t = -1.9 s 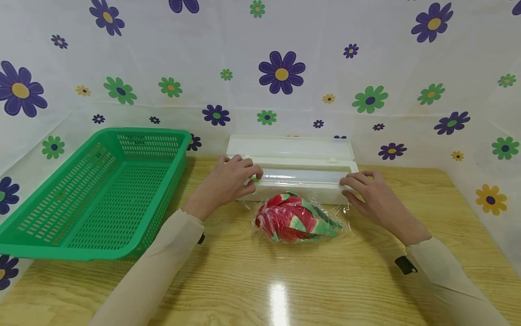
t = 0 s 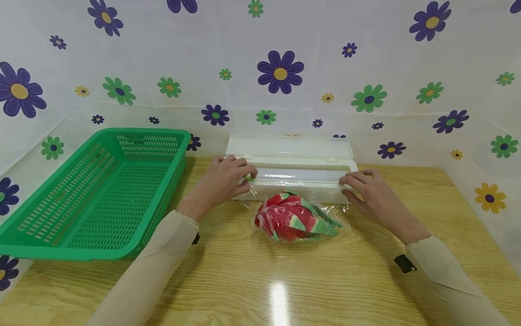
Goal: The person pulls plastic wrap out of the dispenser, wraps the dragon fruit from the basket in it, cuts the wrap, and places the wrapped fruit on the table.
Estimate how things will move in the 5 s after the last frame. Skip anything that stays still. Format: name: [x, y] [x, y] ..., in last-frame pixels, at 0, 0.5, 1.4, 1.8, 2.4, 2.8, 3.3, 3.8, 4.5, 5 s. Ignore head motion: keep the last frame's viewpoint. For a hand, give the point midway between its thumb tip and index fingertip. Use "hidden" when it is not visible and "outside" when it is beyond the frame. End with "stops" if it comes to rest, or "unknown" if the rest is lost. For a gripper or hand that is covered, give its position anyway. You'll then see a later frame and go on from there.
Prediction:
small green slide cutter: [248, 177] [247, 177] [247, 177] [247, 177] [245, 177] [243, 177] [242, 177] [241, 177] [239, 177] [234, 177]
left hand: [246, 180] [243, 180] [244, 180] [244, 180] [242, 181] [241, 180] [239, 181] [238, 180] [237, 180] [232, 180]

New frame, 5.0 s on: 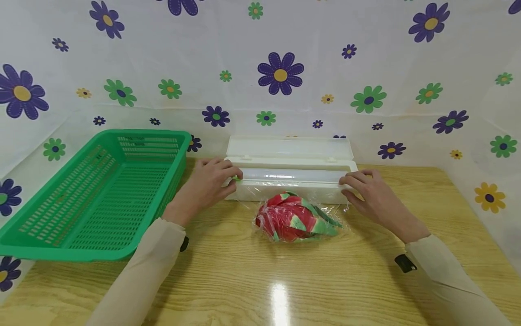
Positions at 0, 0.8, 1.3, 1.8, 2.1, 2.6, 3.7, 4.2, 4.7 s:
small green slide cutter: [234, 177] [233, 177] [233, 178] [232, 178] [231, 178] [226, 177] stops
left hand: [233, 180] [232, 181] [231, 180] [229, 179] [229, 179] [224, 178] [237, 193] [244, 185] [251, 188]

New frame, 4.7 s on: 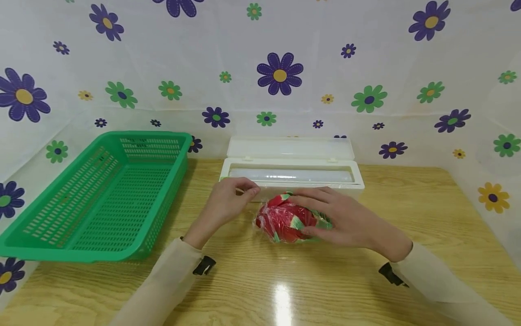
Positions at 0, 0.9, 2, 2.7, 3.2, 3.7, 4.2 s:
left hand: [251, 189] [253, 187] [258, 201] [258, 195] [249, 193] [242, 196] [249, 192]
right hand: [288, 213] [280, 206] [281, 197] [278, 197] [270, 219] [266, 218] [266, 214]

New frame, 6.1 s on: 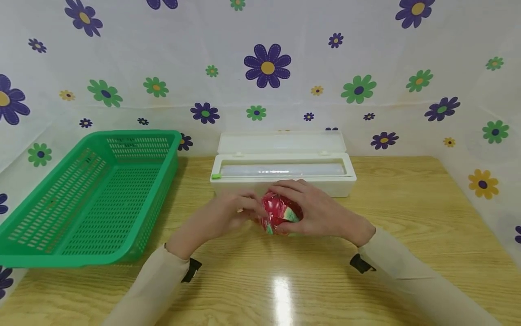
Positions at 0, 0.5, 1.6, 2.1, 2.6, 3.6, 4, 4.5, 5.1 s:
red and green dragon fruit: [291, 213] [290, 211] [292, 213] [294, 214] [290, 219] [289, 222] stops
clear plastic wrap sheet: [289, 213] [289, 211] [294, 213] [299, 214] [297, 219] stops
left hand: [254, 216] [256, 204] [259, 192] [273, 192] [270, 199] [272, 203] [271, 200] [274, 209] [277, 209]
right hand: [264, 206] [265, 203] [283, 196] [322, 194] [306, 199] [299, 197] [311, 196] [311, 203] [316, 190]

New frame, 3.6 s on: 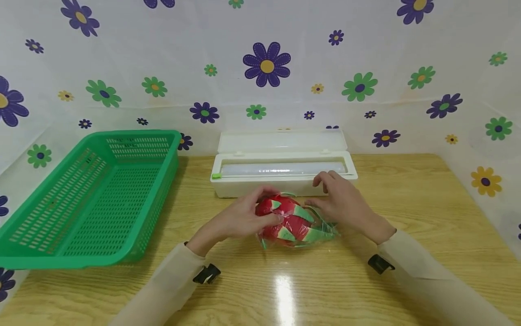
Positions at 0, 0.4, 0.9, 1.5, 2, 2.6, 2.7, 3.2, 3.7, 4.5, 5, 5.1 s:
red and green dragon fruit: [290, 222] [289, 221] [289, 226] [288, 223] [289, 222] [289, 222] [289, 223] [288, 215] [285, 216] [280, 217] [291, 218] [292, 216]
clear plastic wrap sheet: [296, 221] [297, 221] [297, 222] [297, 218] [298, 215] [298, 215] [298, 216] [294, 213] [285, 216] [280, 217] [288, 216] [290, 215]
left hand: [273, 203] [271, 200] [274, 209] [277, 209] [277, 206] [282, 208] [283, 207] [281, 201] [275, 196] [264, 192] [256, 194] [254, 195]
right hand: [300, 196] [312, 195] [312, 203] [316, 189] [316, 190] [320, 179] [320, 176] [306, 189] [290, 222] [291, 219] [305, 205] [307, 203]

